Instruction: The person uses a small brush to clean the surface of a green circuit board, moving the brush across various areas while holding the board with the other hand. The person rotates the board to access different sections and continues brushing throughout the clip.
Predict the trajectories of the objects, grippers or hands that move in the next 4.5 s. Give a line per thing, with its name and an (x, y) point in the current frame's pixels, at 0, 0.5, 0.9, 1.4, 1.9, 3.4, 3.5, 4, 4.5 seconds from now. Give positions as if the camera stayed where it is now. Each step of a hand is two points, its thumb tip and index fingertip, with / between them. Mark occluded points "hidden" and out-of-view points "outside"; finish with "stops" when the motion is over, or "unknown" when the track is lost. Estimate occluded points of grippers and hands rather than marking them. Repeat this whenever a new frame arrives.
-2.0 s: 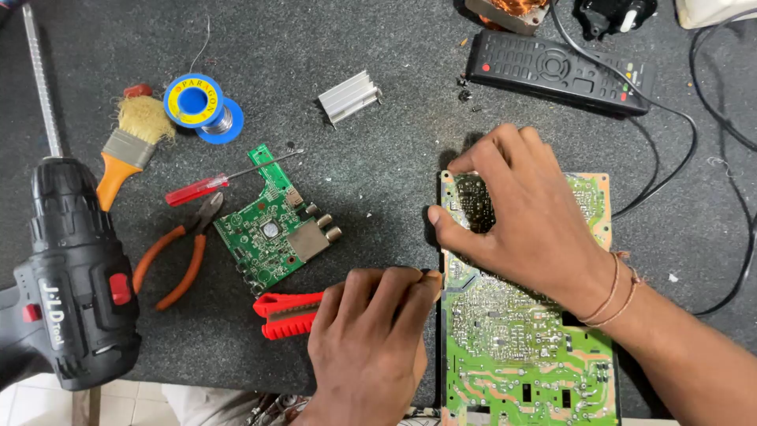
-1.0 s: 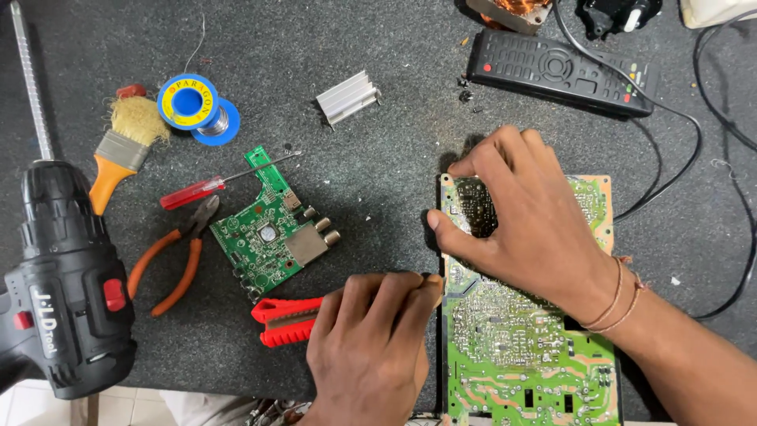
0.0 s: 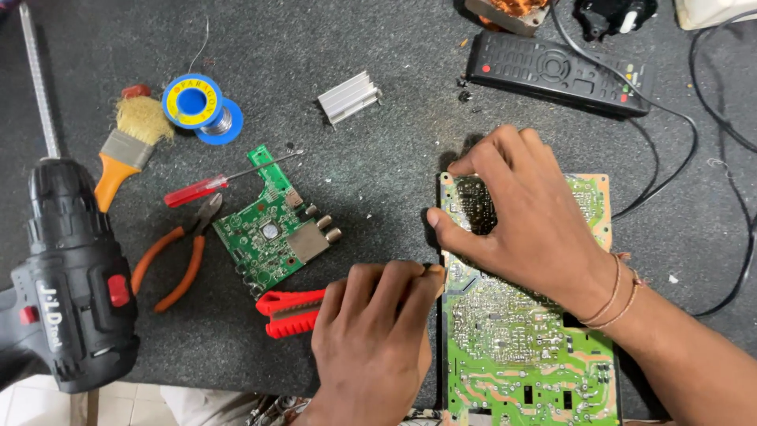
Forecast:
left hand: (433, 283)/(434, 284) (431, 279)/(433, 282) (425, 289)/(430, 282) (432, 280)/(431, 284) (430, 287)/(430, 287) (427, 298)/(437, 290) stops

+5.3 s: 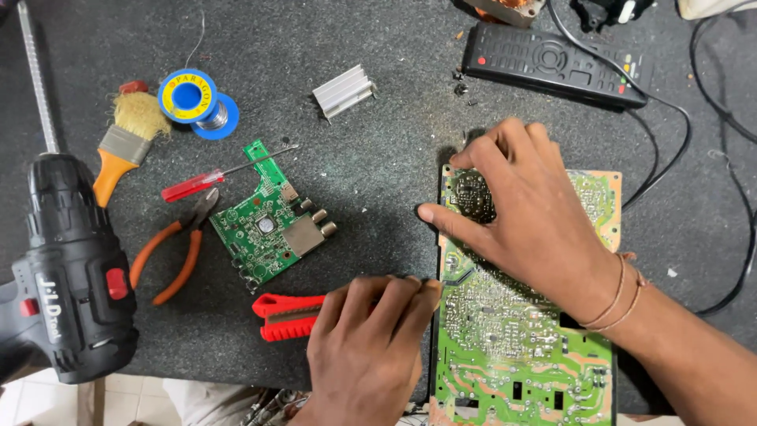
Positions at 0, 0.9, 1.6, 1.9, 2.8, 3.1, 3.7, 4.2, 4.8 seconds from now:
red utility knife: (343, 310) (339, 318) (342, 324) (345, 338) (346, 341) (343, 340) (346, 345) (348, 348) (352, 346)
large green circuit board: (526, 299) (526, 298) (545, 252) stops
left hand: (429, 294)/(433, 291) (423, 310)/(432, 298) (418, 320)/(436, 311) (417, 343)/(434, 330) (426, 344)/(433, 327) (423, 346)/(432, 327) (424, 348)/(435, 328) (433, 348)/(437, 331) (422, 350)/(443, 331)
right hand: (423, 212)/(458, 167) (425, 212)/(458, 165) (457, 154)/(497, 113) stops

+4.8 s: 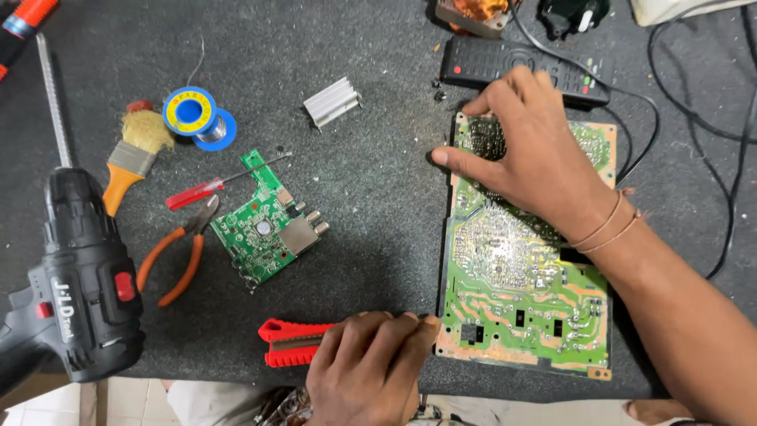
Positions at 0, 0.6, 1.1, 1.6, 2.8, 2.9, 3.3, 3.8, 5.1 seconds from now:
red utility knife: (348, 337) (321, 273) (308, 302) (309, 302) (315, 317) (317, 313) (315, 300) stops
large green circuit board: (529, 244) (529, 243) (522, 245) (495, 241) (499, 246) stops
left hand: (414, 337)/(433, 320) (414, 252)/(404, 239) (370, 294)/(360, 264) (369, 300)/(374, 264) (361, 314)/(402, 289) (367, 311)/(404, 289) (373, 301)/(403, 281) (376, 302)/(400, 280) (374, 305)/(403, 275)
right hand: (437, 158)/(472, 116) (444, 151)/(477, 115) (437, 147)/(472, 119) (408, 139)/(439, 116) (408, 147)/(443, 123) (408, 145)/(443, 123) (410, 145)/(444, 123) (409, 149)/(440, 123) (410, 152)/(438, 125)

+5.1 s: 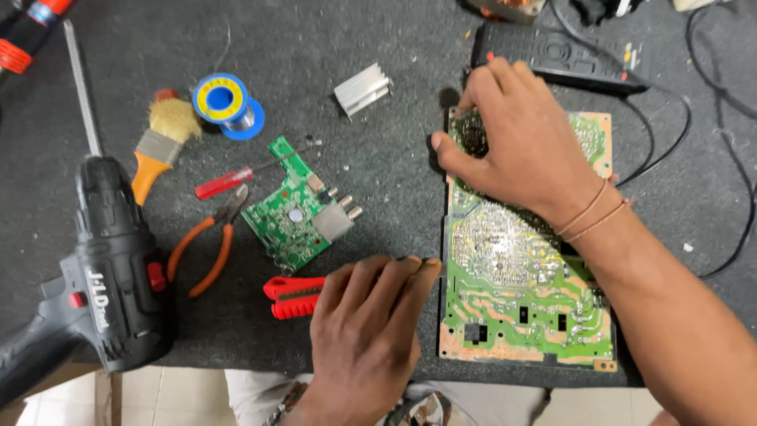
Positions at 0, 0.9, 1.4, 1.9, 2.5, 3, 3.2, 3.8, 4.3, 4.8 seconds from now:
left hand: (408, 294)/(435, 264) (402, 296)/(434, 267) (404, 297)/(439, 260) (407, 281)/(436, 255) (405, 288)/(436, 259) (402, 287)/(433, 258) (412, 276)/(435, 254) (399, 280)/(431, 254) (401, 292)/(433, 253) (408, 278)/(435, 251)

